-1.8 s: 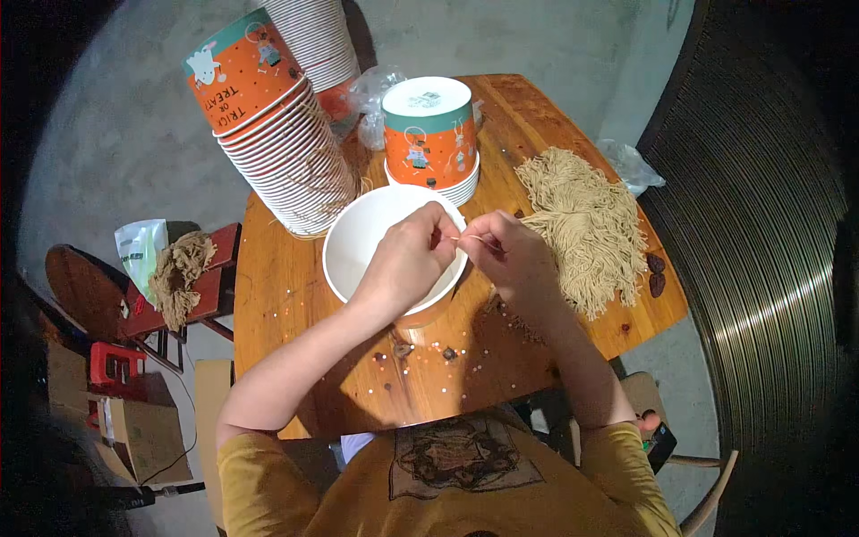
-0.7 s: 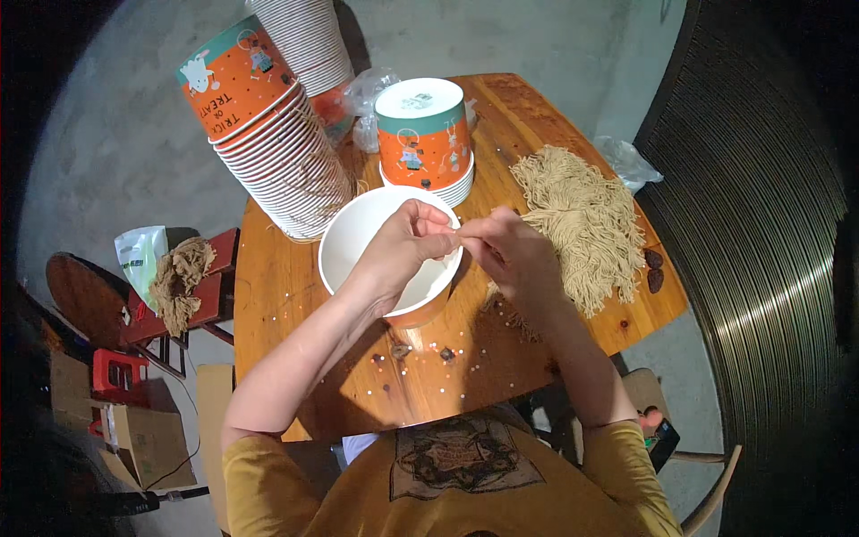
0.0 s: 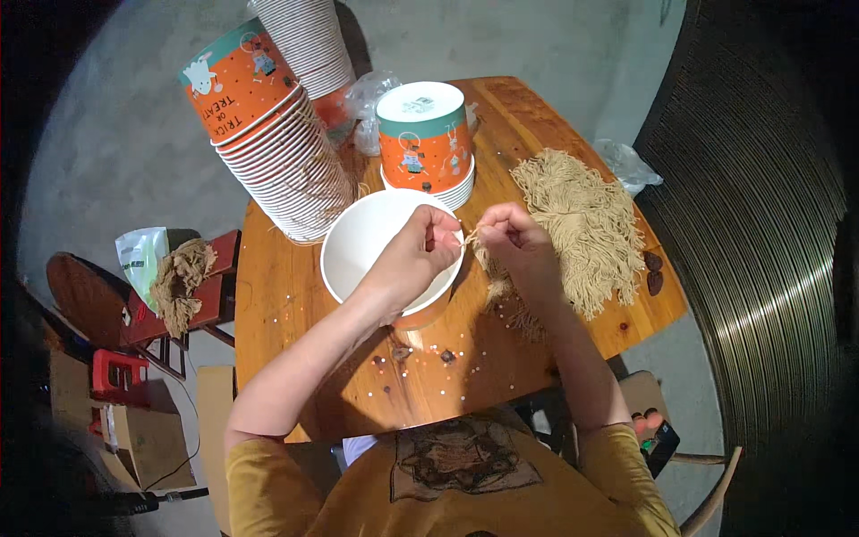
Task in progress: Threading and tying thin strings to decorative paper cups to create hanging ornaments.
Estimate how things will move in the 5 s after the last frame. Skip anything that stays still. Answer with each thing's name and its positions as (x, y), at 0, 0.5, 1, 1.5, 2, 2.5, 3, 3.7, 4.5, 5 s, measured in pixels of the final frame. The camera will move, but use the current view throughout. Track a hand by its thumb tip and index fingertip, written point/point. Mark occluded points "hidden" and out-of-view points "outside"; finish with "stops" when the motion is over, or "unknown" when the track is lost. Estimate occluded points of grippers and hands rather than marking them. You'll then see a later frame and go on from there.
orange Halloween paper cup: (395, 258) (394, 258) (394, 258) (392, 259) (390, 259) (384, 243) (372, 237) (390, 237) (363, 244) (355, 240)
thin beige string: (471, 236) (469, 242) (475, 248) (459, 247) (471, 253) (421, 256) (403, 254) (397, 242) (428, 199) (439, 213)
left hand: (459, 250)/(456, 229) (454, 245)/(450, 221) (453, 245)/(449, 223) (449, 235)/(444, 224) (455, 271)/(429, 252) (337, 292)/(349, 275) (393, 259)/(386, 267) (393, 288)/(391, 279) (298, 253)/(306, 251) (394, 255)/(393, 232)
right hand: (484, 229)/(484, 229) (480, 242)/(481, 234) (468, 255)/(475, 239) (468, 260)/(476, 243) (491, 258)/(493, 252) (436, 241)/(443, 238) (401, 223)/(407, 220) (395, 217)/(407, 213) (587, 185)/(584, 164) (555, 181)/(540, 183)

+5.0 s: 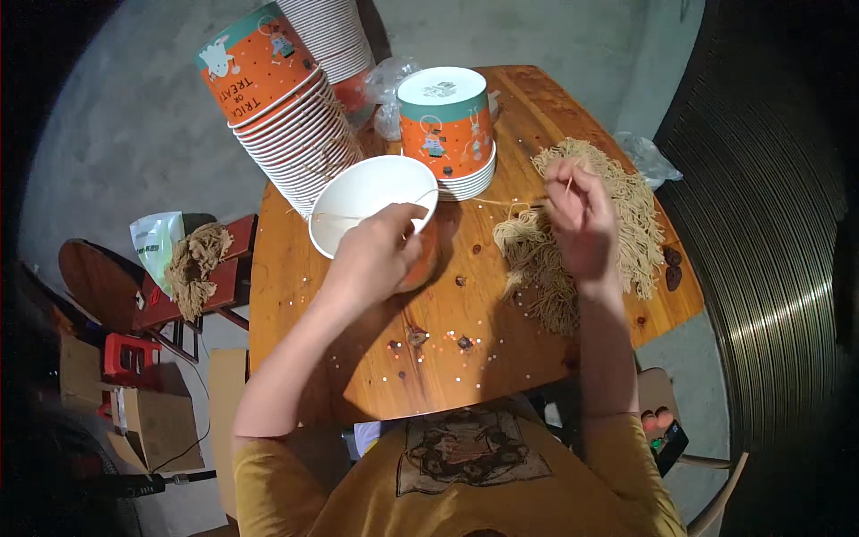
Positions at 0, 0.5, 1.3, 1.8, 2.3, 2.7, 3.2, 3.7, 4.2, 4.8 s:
orange Halloween paper cup: (377, 222) (392, 231) (381, 236) (385, 231) (390, 226) (372, 234) (367, 237) (363, 227) (370, 218) (350, 236)
thin beige string: (463, 197) (399, 195) (383, 205) (414, 185) (408, 180) (363, 210) (356, 213) (380, 180) (397, 170) (379, 195)
left hand: (416, 238)/(415, 215) (350, 242)/(365, 217) (345, 244)/(361, 209) (349, 242)/(365, 211) (341, 235)/(359, 207) (334, 228)/(350, 200) (319, 246)/(342, 214) (318, 246)/(335, 211) (314, 235)/(324, 212) (312, 241)/(321, 225)
right hand: (580, 169)/(566, 171) (438, 212)/(423, 215) (427, 216)/(418, 212) (427, 219)/(423, 210) (434, 212)/(429, 209) (406, 245)/(402, 242) (398, 260)/(396, 252) (419, 229)/(418, 222) (428, 214)/(426, 210) (407, 243)/(401, 239)

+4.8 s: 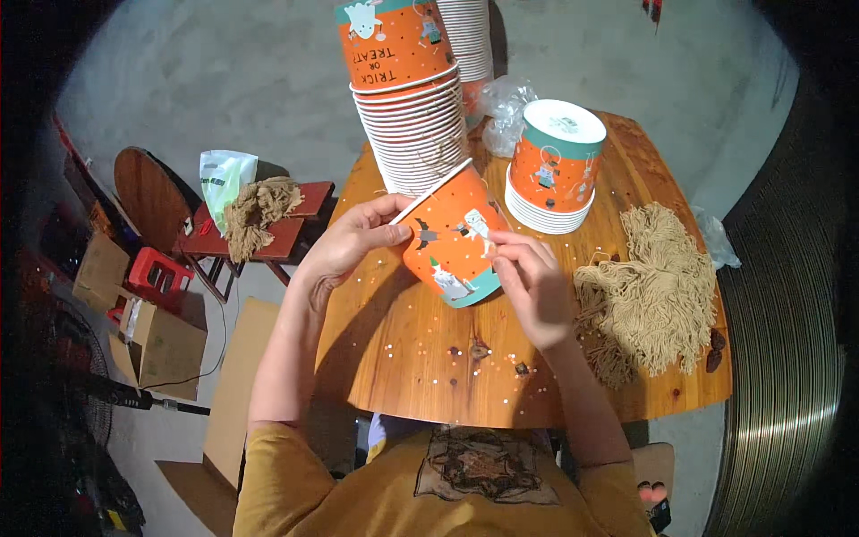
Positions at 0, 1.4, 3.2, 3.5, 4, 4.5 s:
orange Halloween paper cup: (452, 236) (473, 258) (482, 234) (485, 236) (497, 243) (511, 248)
thin beige string: (489, 205) (488, 206) (509, 198) (519, 201) (525, 216) (555, 241)
left hand: (416, 229)/(425, 216) (448, 249)/(464, 230) (482, 258)/(501, 227) (489, 265)/(511, 240) (535, 268)/(530, 266) (536, 239)/(533, 243)
right hand: (503, 260)/(497, 254) (492, 264)/(496, 251) (512, 259)/(523, 263) (515, 263)/(526, 265) (543, 291)/(549, 290) (557, 299)/(565, 293)

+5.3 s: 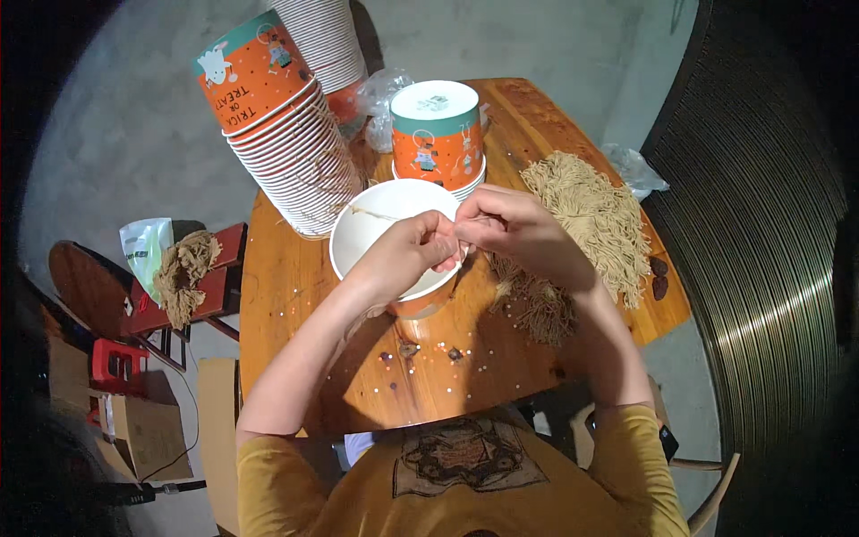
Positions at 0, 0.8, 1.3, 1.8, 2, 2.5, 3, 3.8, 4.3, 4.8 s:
thin beige string: (405, 222) (449, 230) (460, 237) (464, 247) (462, 250) (456, 253) (451, 238) (451, 258) (456, 244) (456, 249)
left hand: (457, 238)/(460, 243) (459, 244)/(463, 251) (461, 249)/(465, 250) (459, 255)/(460, 243) (459, 260)/(459, 243) (450, 264)/(449, 233) (447, 263)/(453, 230) (449, 264)/(458, 212) (437, 246)/(462, 201) (454, 254)/(449, 252)
right hand: (463, 232)/(469, 235) (476, 261)/(480, 244) (464, 271)/(478, 265) (481, 258)/(482, 250) (475, 256)/(477, 244) (469, 262)/(477, 253) stops

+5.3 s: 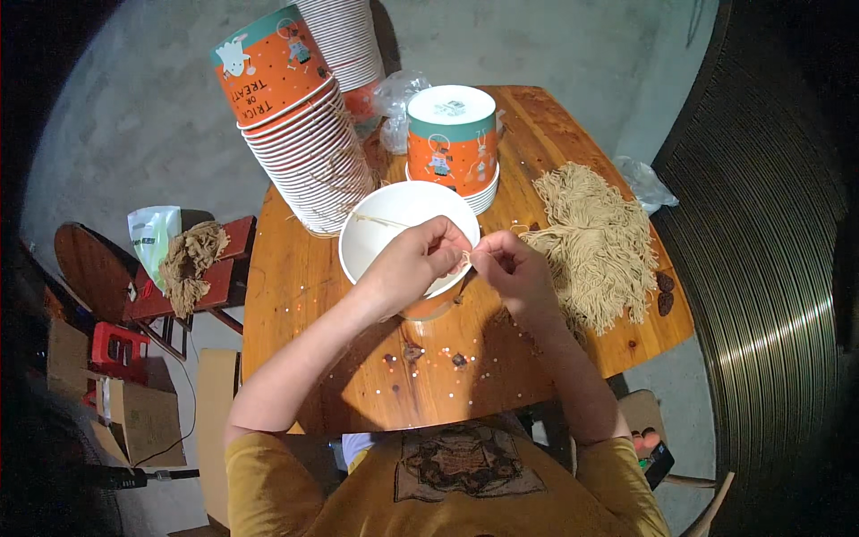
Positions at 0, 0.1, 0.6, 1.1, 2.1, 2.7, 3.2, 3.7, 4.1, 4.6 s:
left hand: (460, 255)/(460, 255) (461, 251)/(463, 250) (464, 263)/(457, 252) (465, 269)/(464, 265) (469, 260)/(463, 251) (461, 261)/(453, 256) (462, 256)/(457, 237) (470, 254)/(457, 230) stops
right hand: (477, 257)/(480, 259) (478, 255)/(480, 257) (474, 257)/(478, 258) (474, 259)/(477, 260) (482, 267)/(487, 262) (477, 267)/(484, 258) (481, 262)/(486, 256) (486, 268)/(485, 254) (481, 257)/(485, 240) (488, 267)/(493, 257)

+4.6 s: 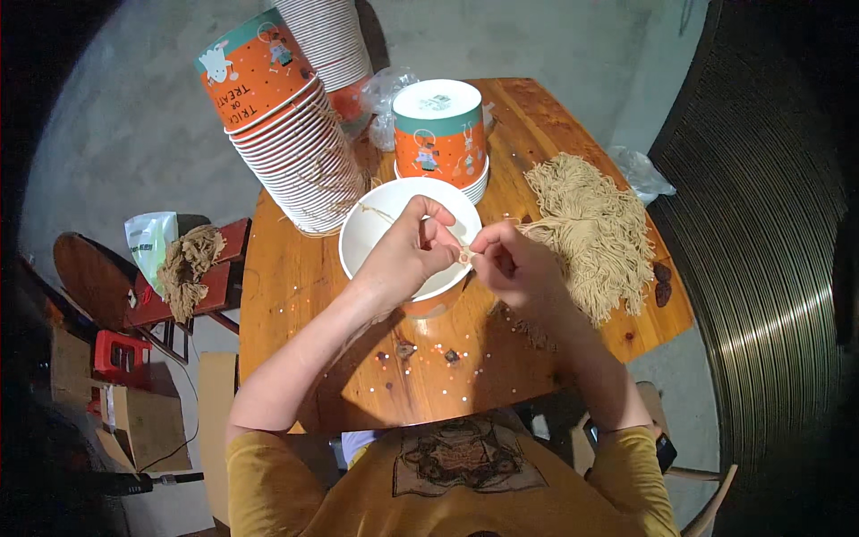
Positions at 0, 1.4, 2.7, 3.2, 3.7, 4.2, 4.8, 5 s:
left hand: (459, 253)/(450, 224) (462, 256)/(457, 231) (455, 258)/(452, 258) (458, 257)/(458, 257) (458, 255)/(454, 257) (460, 253)/(451, 247) stops
right hand: (477, 261)/(481, 251) (480, 251)/(478, 261) (483, 263)/(488, 259) (486, 263)/(489, 256) (490, 261)/(494, 253) (476, 268)/(481, 251) (484, 275)/(490, 264) (495, 272)/(500, 261)

